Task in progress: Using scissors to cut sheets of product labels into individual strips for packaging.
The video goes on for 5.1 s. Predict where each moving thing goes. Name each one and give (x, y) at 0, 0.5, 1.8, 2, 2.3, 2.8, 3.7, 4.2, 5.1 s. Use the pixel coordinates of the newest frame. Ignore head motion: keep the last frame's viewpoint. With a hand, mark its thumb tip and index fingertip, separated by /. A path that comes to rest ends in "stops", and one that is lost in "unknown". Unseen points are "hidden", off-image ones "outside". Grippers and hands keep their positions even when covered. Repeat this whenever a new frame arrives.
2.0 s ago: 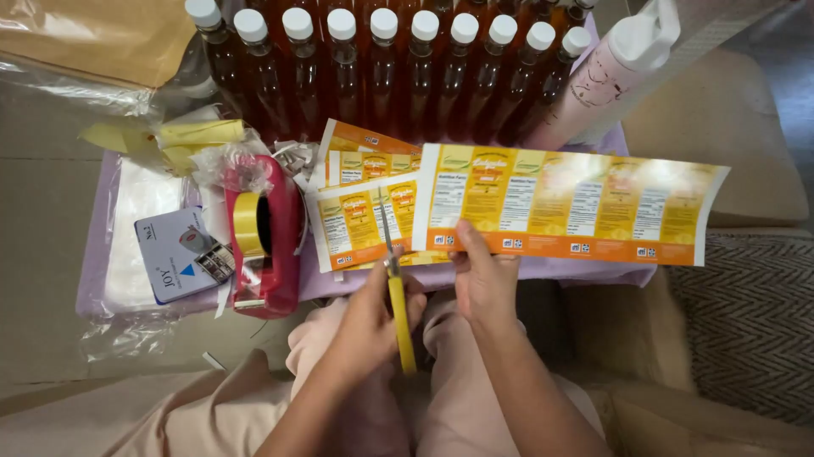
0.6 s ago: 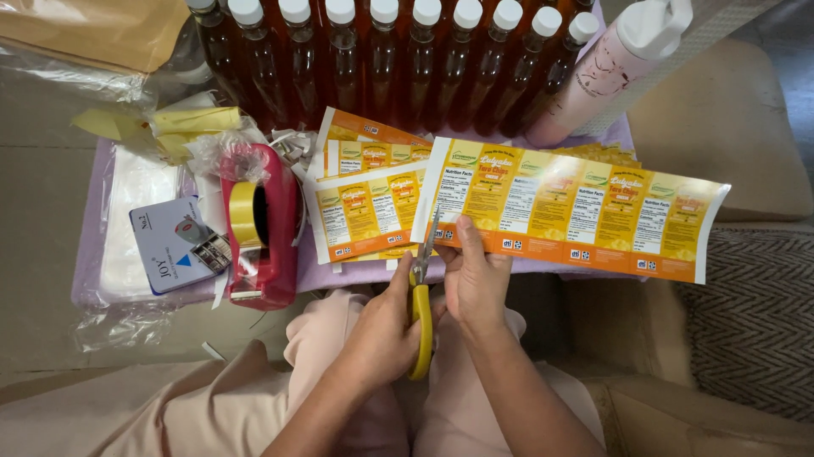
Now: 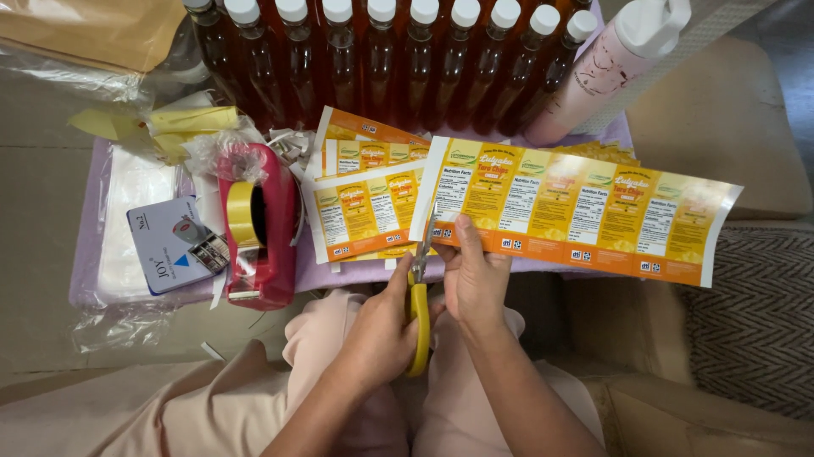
yellow-handled scissors: (418, 287) (419, 285) (414, 277) (414, 277) (414, 276) (409, 270) (408, 270) (404, 261) (348, 208)
long yellow-orange label sheet: (572, 212) (573, 212) (577, 225) (577, 225) (577, 223) (575, 242) (572, 239) (571, 245) (546, 222)
left hand: (439, 306)/(410, 252) (437, 308)/(416, 254) (429, 302)/(403, 252) (429, 302)/(404, 253) (428, 300)/(406, 254) (421, 295)/(412, 252) (423, 293)/(402, 256) (420, 281)/(393, 237) (345, 196)/(375, 201)
right hand: (461, 219)/(485, 192) (461, 221)/(483, 193) (454, 230)/(471, 200) (451, 230)/(475, 198) (451, 228)/(479, 193) (440, 239)/(459, 212) (432, 236)/(452, 213) (416, 243)/(432, 222) (427, 227)/(452, 203)

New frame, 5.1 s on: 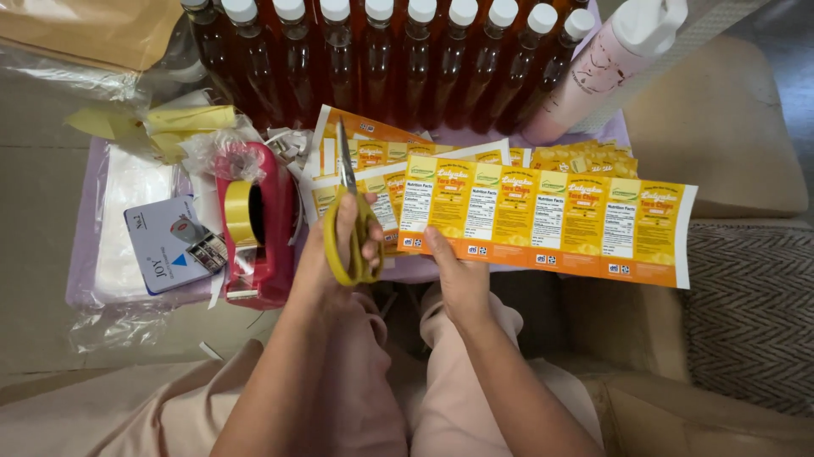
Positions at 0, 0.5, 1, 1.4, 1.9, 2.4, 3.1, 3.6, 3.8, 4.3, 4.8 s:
yellow-handled scissors: (350, 207) (363, 218) (402, 280) (424, 285) (425, 286) (423, 286) (422, 286) (420, 282) (420, 281) (422, 281) (420, 274)
long yellow-orange label sheet: (547, 221) (541, 217) (553, 186) (532, 203) (530, 205) (529, 206) (535, 210) (526, 217) (528, 217) (529, 214) (522, 221)
left hand: (347, 194)/(377, 200) (399, 237)/(374, 203) (423, 303)/(415, 267) (430, 312)/(417, 254) (431, 314)/(423, 259) (427, 317)/(425, 262) (427, 320)/(422, 262) (431, 314)/(420, 282) (430, 312)/(419, 273) (432, 311)/(421, 277) (434, 303)/(419, 268)
right hand: (428, 226)/(453, 201) (418, 233)/(446, 203) (504, 198)/(527, 182) (478, 212)/(495, 193) (472, 214)/(498, 190) (470, 215)/(497, 188) (472, 217)/(496, 192) (460, 226)/(481, 199) (459, 224)/(486, 195) (461, 224)/(481, 196) (453, 228)/(476, 199)

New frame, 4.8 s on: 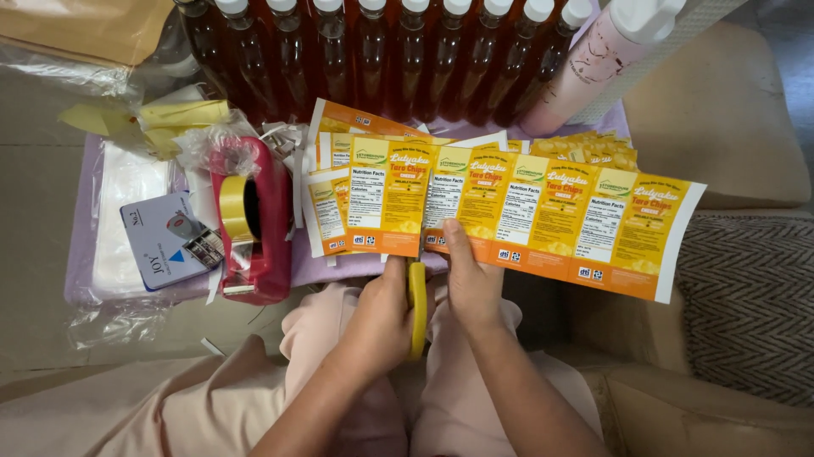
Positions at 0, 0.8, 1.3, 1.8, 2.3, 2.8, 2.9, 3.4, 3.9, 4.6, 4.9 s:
yellow-handled scissors: (417, 269) (417, 268) (416, 258) (416, 256) (413, 241) (427, 270) (428, 270) (428, 269) (428, 268) (429, 269) (424, 262)
long yellow-orange label sheet: (520, 215) (520, 215) (512, 222) (509, 221) (537, 214) (566, 199) (567, 201) (568, 202) (572, 205) (574, 205) (564, 213)
single yellow-orange label: hidden hidden hidden hidden (385, 198) (335, 191) stops
left hand: (432, 297)/(416, 262) (421, 291)/(412, 267) (427, 281)/(420, 277) (431, 282)/(416, 290) (430, 264)/(413, 232) (428, 303)/(427, 242) (430, 303)/(427, 242) (434, 295)/(425, 241) (431, 297)/(423, 243) (431, 301)/(423, 250) (436, 290)/(420, 243)
right hand: (450, 222)/(474, 192) (449, 222)/(483, 192) (441, 232)/(471, 204) (438, 228)/(465, 199) (439, 214)/(464, 196) (473, 193)/(493, 180) (474, 194)/(495, 183) (472, 195)/(496, 178) (473, 195)/(497, 178) (474, 196)/(496, 178) (470, 210)/(492, 191)

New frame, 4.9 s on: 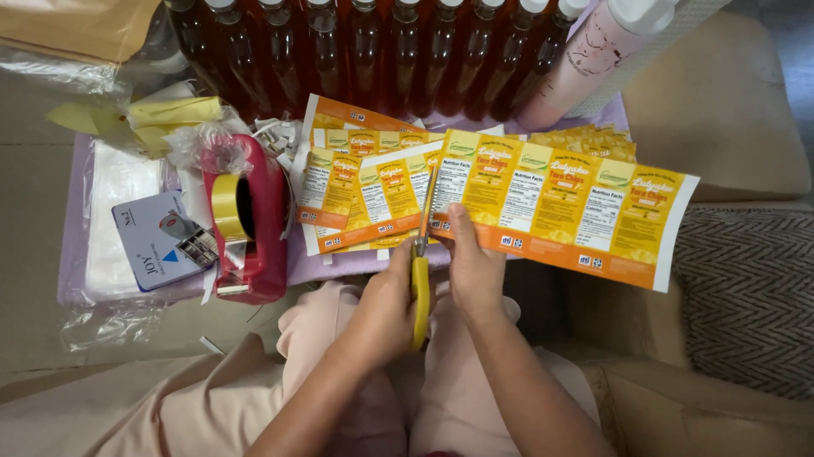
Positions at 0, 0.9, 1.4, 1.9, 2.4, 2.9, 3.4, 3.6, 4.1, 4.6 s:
yellow-handled scissors: (420, 260) (418, 260) (414, 249) (415, 248) (411, 240) (377, 227) (368, 217) (404, 267) (428, 275) (426, 273)
long yellow-orange label sheet: (561, 208) (560, 210) (552, 221) (552, 222) (545, 225) (537, 210) (514, 184) (529, 173) (494, 185) (496, 189)
left hand: (432, 288)/(415, 241) (431, 286)/(417, 242) (431, 278)/(413, 230) (428, 278)/(409, 231) (429, 269)/(406, 216) (412, 249)/(398, 223) (391, 247)/(376, 211) (426, 300)/(401, 241) (429, 305)/(415, 235) (432, 301)/(416, 238)
right hand: (465, 207)/(488, 187) (455, 208)/(477, 186) (438, 217)/(461, 193) (438, 220)/(466, 193) (430, 221)/(451, 198) (435, 210)/(461, 188) (487, 187)/(500, 182) (502, 177)/(514, 172) (461, 196)/(483, 181) (462, 200)/(485, 180)

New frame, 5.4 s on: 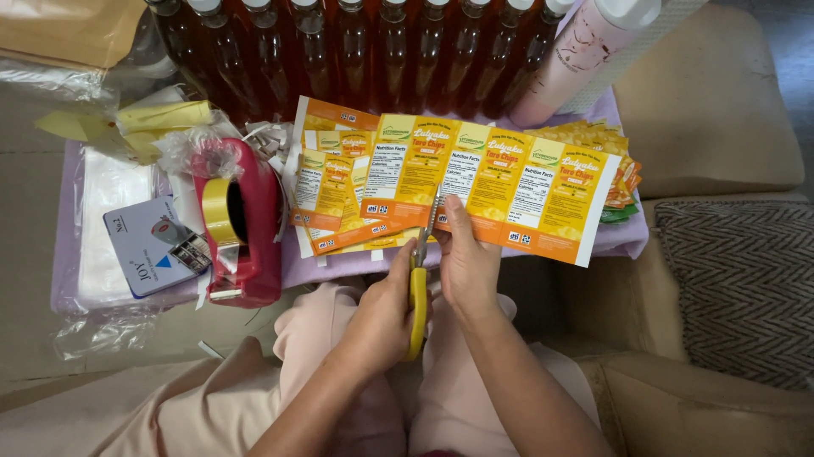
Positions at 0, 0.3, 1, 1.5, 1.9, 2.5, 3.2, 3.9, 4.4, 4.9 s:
yellow-handled scissors: (418, 270) (419, 270) (419, 262) (418, 261) (415, 256) (416, 255) (418, 251) (418, 248) (406, 229) (420, 258)
long yellow-orange label sheet: (487, 188) (488, 185) (482, 195) (483, 193) (473, 200) (474, 199) (468, 205) (465, 207) (483, 197) (527, 177)
left hand: (426, 299)/(411, 242) (429, 300)/(415, 245) (430, 288)/(410, 241) (428, 285)/(413, 243) (426, 285)/(415, 251) (425, 284)/(419, 265) (421, 280)/(420, 263) (419, 270)/(425, 247) (427, 251)/(421, 224) (422, 295)/(412, 214)
right hand: (451, 198)/(476, 177) (451, 197)/(475, 176) (448, 211)/(470, 187) (447, 207)/(473, 179) (434, 219)/(465, 187) (433, 218)/(464, 183) (425, 221)/(444, 198) (427, 213)/(430, 204) (417, 205)/(437, 191) (456, 178)/(477, 165)

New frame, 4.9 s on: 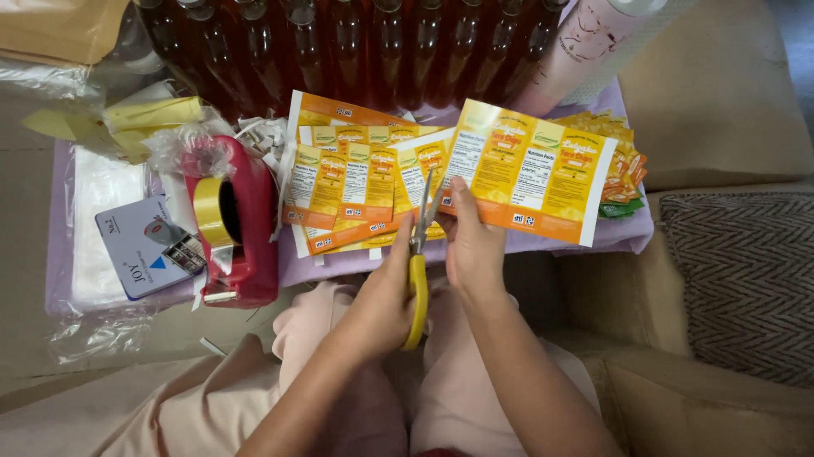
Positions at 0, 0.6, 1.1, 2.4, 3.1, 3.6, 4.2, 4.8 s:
yellow-handled scissors: (417, 258) (420, 258) (420, 257) (418, 259) (415, 251) (414, 251) (409, 243) (407, 237)
long yellow-orange label sheet: (528, 173) (528, 178) (526, 179) (529, 180) (516, 192) (513, 194) (499, 207) (491, 209)
left hand: (419, 296)/(408, 213) (426, 291)/(411, 215) (423, 291)/(410, 215) (425, 296)/(409, 222) (426, 292)/(407, 211) (426, 289)/(407, 213) (423, 277)/(397, 206) (422, 273)/(395, 198)
right hand: (453, 175)/(475, 161) (452, 185)/(476, 162) (451, 187)/(475, 165) (448, 183)/(474, 164) (433, 203)/(464, 171) (428, 210)/(457, 181) (417, 215)/(437, 187) (418, 213)/(427, 197)

